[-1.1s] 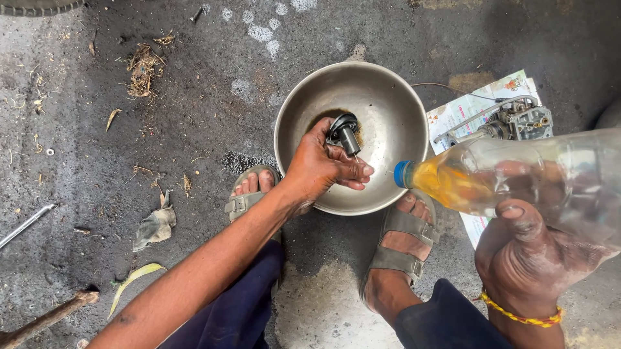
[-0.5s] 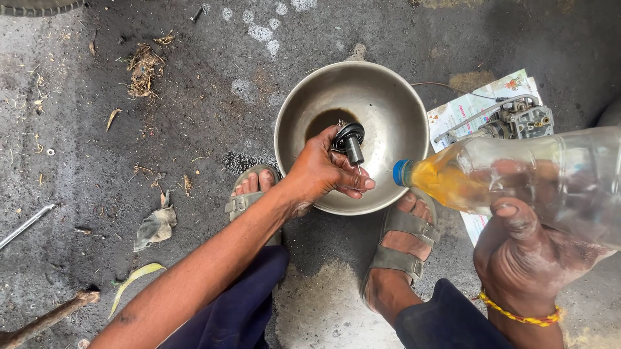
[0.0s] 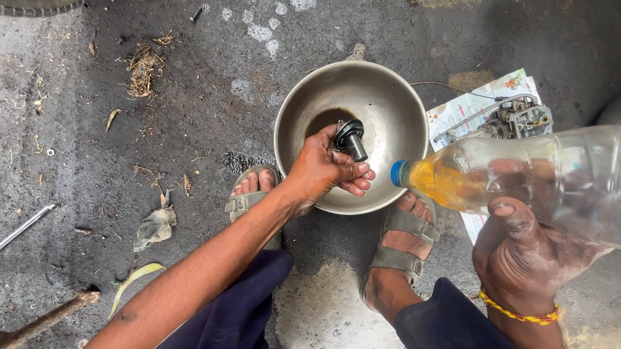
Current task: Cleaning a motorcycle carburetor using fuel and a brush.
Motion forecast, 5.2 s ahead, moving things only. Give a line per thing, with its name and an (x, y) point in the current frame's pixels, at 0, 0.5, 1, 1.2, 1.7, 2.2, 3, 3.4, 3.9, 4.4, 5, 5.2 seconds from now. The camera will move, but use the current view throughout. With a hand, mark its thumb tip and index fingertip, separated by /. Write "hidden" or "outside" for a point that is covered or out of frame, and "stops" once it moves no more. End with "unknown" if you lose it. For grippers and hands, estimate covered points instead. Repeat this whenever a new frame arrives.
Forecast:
black carburetor slide with diaphragm: (351, 140) (350, 147) (350, 150) (349, 154) (353, 155) (352, 154) (356, 154) (356, 152) (355, 136) (359, 149) (372, 162) (371, 162)
left hand: (366, 167)/(359, 140) (368, 170)/(361, 157) (348, 132)/(355, 149) (351, 133)/(353, 158) (357, 146)/(360, 153) (350, 132)/(359, 152) (357, 134)/(364, 155) (358, 138)/(364, 152) (360, 142)/(362, 144) (374, 167)/(353, 149) (355, 172)/(373, 135) (356, 171)/(373, 137)
right hand: (491, 200)/(567, 183) (490, 198)/(565, 183) (499, 200)/(585, 174) (501, 201)/(580, 175) (495, 199)/(570, 177) (492, 198)/(559, 176) (485, 198)/(553, 172) (488, 195)/(555, 171) (493, 188)/(557, 173) (490, 196)/(572, 175) (491, 194)/(572, 171) (492, 193)/(572, 167)

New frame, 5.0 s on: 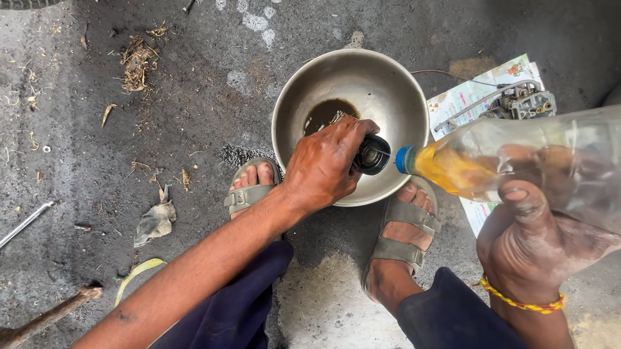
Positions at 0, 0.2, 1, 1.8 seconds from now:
right hand: (495, 187)/(581, 161) (495, 186)/(581, 157) (507, 184)/(552, 170) (507, 181)/(551, 162)

